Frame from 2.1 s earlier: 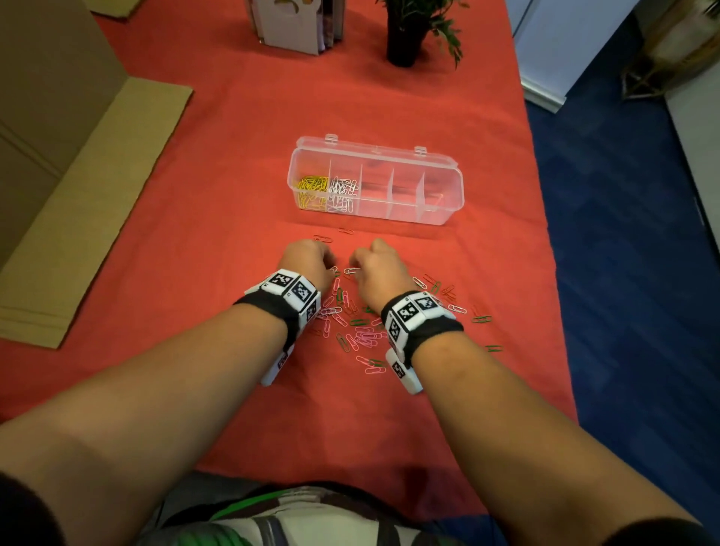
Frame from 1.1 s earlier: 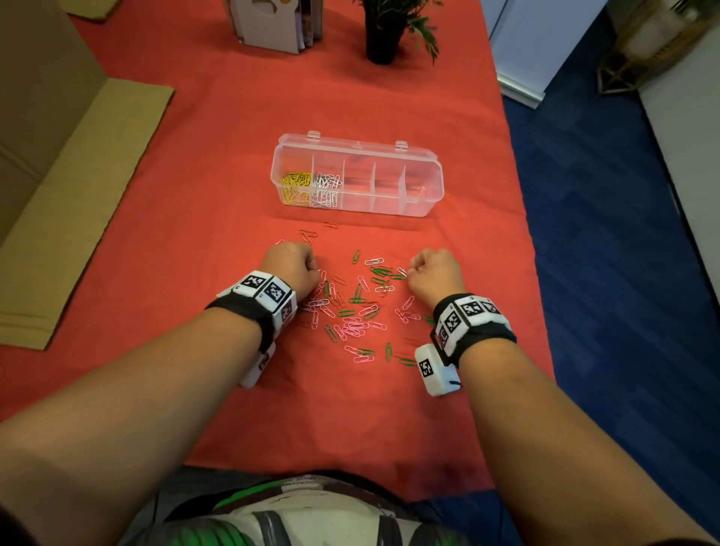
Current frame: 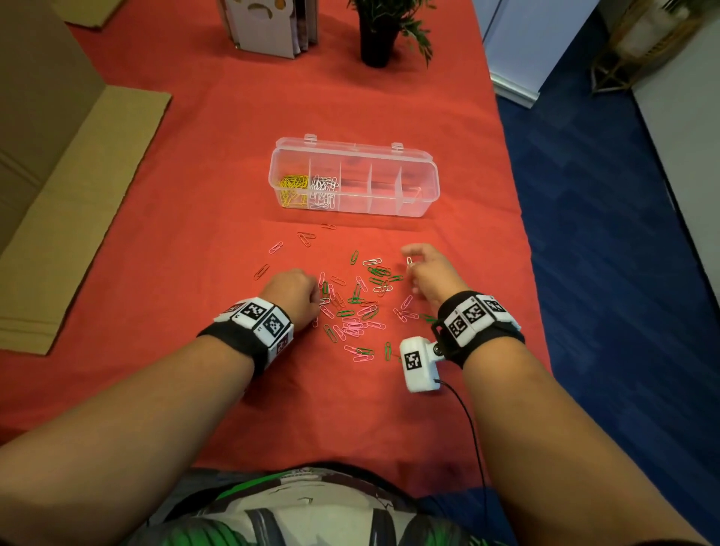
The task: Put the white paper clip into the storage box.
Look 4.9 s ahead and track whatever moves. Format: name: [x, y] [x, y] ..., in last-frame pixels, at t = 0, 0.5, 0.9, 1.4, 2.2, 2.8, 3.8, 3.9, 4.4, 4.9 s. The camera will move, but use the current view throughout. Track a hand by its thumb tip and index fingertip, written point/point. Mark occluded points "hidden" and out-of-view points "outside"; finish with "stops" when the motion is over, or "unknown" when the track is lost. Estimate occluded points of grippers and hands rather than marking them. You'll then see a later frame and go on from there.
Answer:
bunch of white paper clips: [409, 262] hidden hidden hidden hidden [445, 282] [438, 293] [451, 286] [495, 307] [434, 303]
white paper clip: [445, 299] [445, 299] [445, 299] [445, 299] [445, 299] [445, 299] [445, 299] [445, 299] [461, 331] [410, 308]
left hand: [315, 296]/[313, 297] [319, 297]/[316, 296] [316, 269]/[323, 266] [365, 259]/[364, 259] [358, 256]/[355, 260] [362, 260]/[364, 260] [388, 297]/[395, 302] [414, 305]/[411, 315] [436, 325]/[435, 324] [389, 305]/[388, 311]
right hand: [413, 271]/[401, 253] [401, 291]/[393, 289] [389, 300]/[386, 284] [389, 306]/[393, 292] [399, 296]/[408, 294] [447, 281]/[441, 277] [447, 294]/[445, 295] [458, 291]/[454, 293] [496, 303]/[488, 288] [411, 304]/[417, 307]

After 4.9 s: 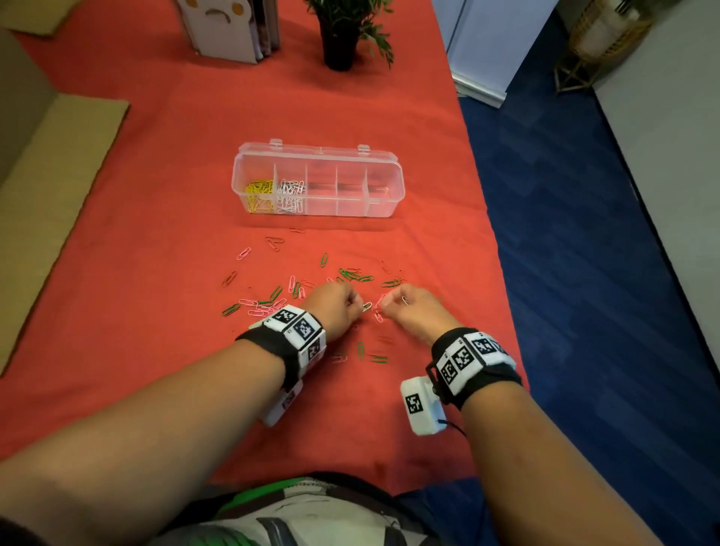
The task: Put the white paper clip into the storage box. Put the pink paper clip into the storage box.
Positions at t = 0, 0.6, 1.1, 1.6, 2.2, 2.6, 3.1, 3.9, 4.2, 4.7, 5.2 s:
bunch of white paper clips: [402, 301] [361, 286] hidden hidden hidden hidden hidden hidden hidden hidden hidden
white paper clip: [367, 306] [336, 296] [342, 212] [305, 164] hidden hidden hidden hidden hidden hidden hidden
left hand: [357, 306]/[357, 311] [331, 299]/[328, 306] [284, 178]/[286, 167] [245, 192]/[251, 186] [277, 298]/[282, 293] [279, 323]/[285, 316] [291, 323]/[285, 319] [287, 320]/[283, 317] [283, 315]/[285, 314] [288, 299]/[294, 306] [300, 319]/[297, 318]
right hand: [380, 303]/[385, 306] [340, 293]/[341, 295] [353, 207]/[357, 210] [308, 166]/[304, 169] [331, 225]/[321, 226] [339, 333]/[334, 334] [337, 336]/[339, 327] [342, 335]/[342, 327] [344, 331]/[337, 324] [345, 330]/[339, 332] [339, 333]/[339, 324]

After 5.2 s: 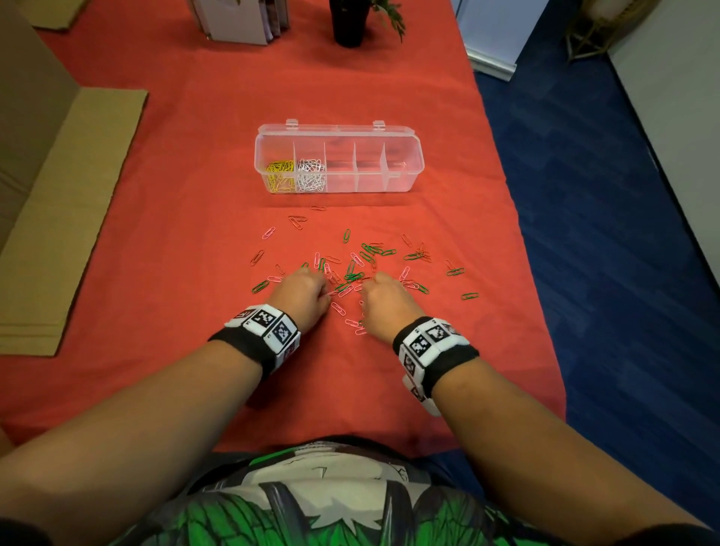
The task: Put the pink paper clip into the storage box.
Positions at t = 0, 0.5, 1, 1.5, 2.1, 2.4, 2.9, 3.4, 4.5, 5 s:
left hand: [329, 292]/[325, 292] [320, 271]/[335, 274] [340, 310]/[338, 307] [350, 292]/[343, 300] [361, 323]/[348, 308] [360, 320]/[347, 319] [322, 268]/[322, 284] [347, 288]/[340, 285] [319, 254]/[314, 251] [309, 256]/[306, 253]
right hand: [367, 304]/[366, 297] [389, 277]/[389, 283] [391, 294]/[386, 285] [378, 286]/[379, 289] [382, 305]/[385, 299] [387, 298]/[381, 297] [372, 287]/[367, 292] [383, 283]/[380, 284] [385, 259]/[386, 260] [364, 245]/[364, 244]

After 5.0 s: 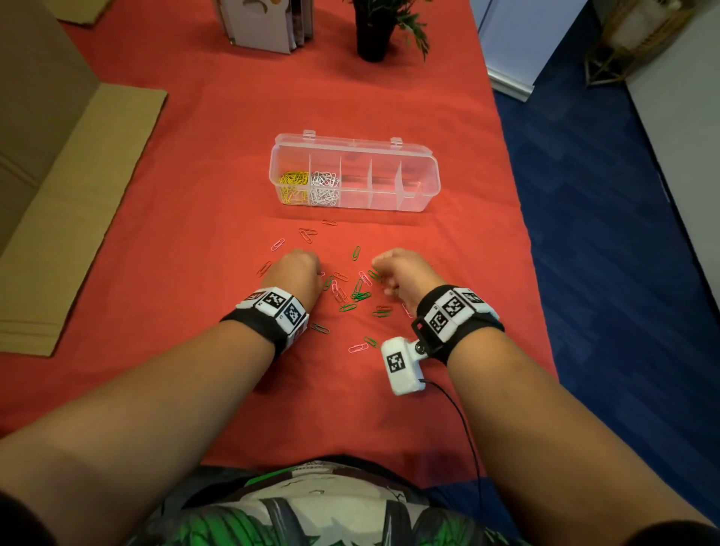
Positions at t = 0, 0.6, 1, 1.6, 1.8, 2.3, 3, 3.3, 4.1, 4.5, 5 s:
bunch of pink paper clips: hidden hidden hidden [272, 261] hidden hidden hidden hidden hidden hidden [269, 285]
bunch of pink paper clips: hidden hidden hidden hidden hidden hidden hidden [360, 269] hidden hidden [348, 285]
left hand: [317, 272]/[313, 268] [302, 260]/[305, 269] [273, 246]/[277, 234] [273, 248]/[286, 236] [274, 236]/[280, 241] [277, 244]/[273, 238] [286, 259]/[296, 253] [279, 267]/[279, 276] [285, 293]/[285, 280] [282, 287]/[279, 290] [261, 269]/[276, 270]
right hand: [374, 266]/[374, 265] [372, 278]/[368, 267] [374, 271]/[372, 267] [368, 277]/[357, 266] [373, 270]/[370, 267] [371, 275]/[370, 268] [365, 287]/[362, 272] [363, 275]/[348, 271] [338, 284]/[341, 278] [348, 283]/[343, 272] [339, 274]/[334, 272]

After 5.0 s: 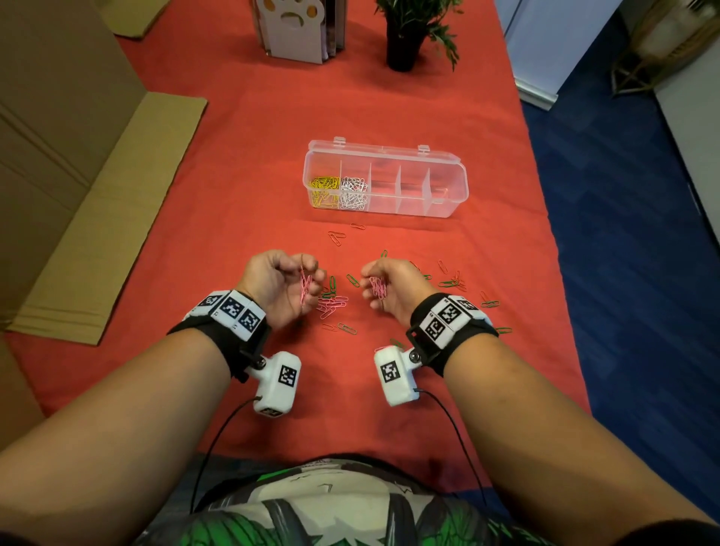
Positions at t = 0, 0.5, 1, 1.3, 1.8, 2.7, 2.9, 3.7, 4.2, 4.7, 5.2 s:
bunch of pink paper clips: [304, 284] [314, 279] [323, 274] [324, 299] [331, 296] [343, 292] [366, 230] [382, 192] stops
bunch of pink paper clips: [378, 287] [378, 285] [379, 283] [389, 286] [413, 295] [456, 311] [439, 310] [403, 237] [382, 193] stops
pink paper clip: hidden hidden hidden hidden hidden hidden hidden hidden hidden [444, 311] [470, 301]
left hand: [298, 268]/[312, 269] [321, 308]/[320, 303] [332, 279]/[333, 272] [335, 276]/[343, 282] [339, 312]/[330, 306] [352, 277]/[364, 277] [381, 215]/[391, 213] [329, 245]/[332, 230] [325, 274]/[335, 260] [416, 314]/[423, 307] [432, 314]/[428, 310]
right hand: [369, 276]/[365, 273] [345, 309]/[344, 294] [372, 290]/[384, 289] [384, 296]/[385, 285] [384, 315]/[383, 321] [454, 297]/[449, 293] [448, 301]/[441, 288] [410, 179]/[388, 167] [418, 192]/[400, 188] [451, 320]/[448, 313] [483, 301]/[476, 295]

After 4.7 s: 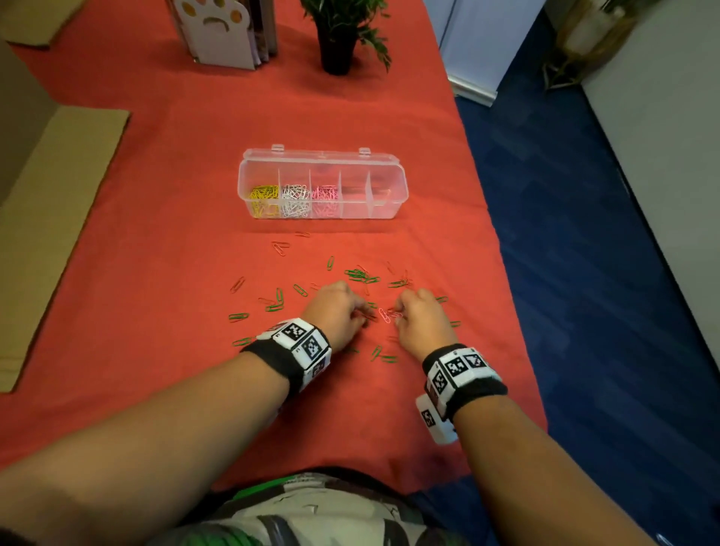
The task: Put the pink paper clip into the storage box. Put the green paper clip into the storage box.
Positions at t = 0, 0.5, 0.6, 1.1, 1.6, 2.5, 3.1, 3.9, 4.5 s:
pink paper clip: [385, 315] [385, 321] [384, 321] [345, 272] hidden hidden hidden hidden hidden
pink paper clip: [395, 312] [419, 300] [416, 300] [406, 297] [368, 177] hidden hidden hidden hidden
left hand: [365, 318]/[373, 310] [383, 317]/[380, 312] [381, 315]/[377, 311] [342, 273]/[344, 272] [299, 169]/[304, 149] [293, 346]/[307, 337] [306, 328]/[313, 329] [350, 349]/[345, 346] [267, 299]/[269, 308]
right hand: [402, 320]/[398, 314] [431, 299]/[424, 293] [436, 297]/[424, 296] [415, 295]/[416, 289] [376, 181]/[367, 182] [392, 363]/[374, 348] [391, 332]/[383, 331] [389, 367]/[382, 352] [375, 308]/[366, 302]

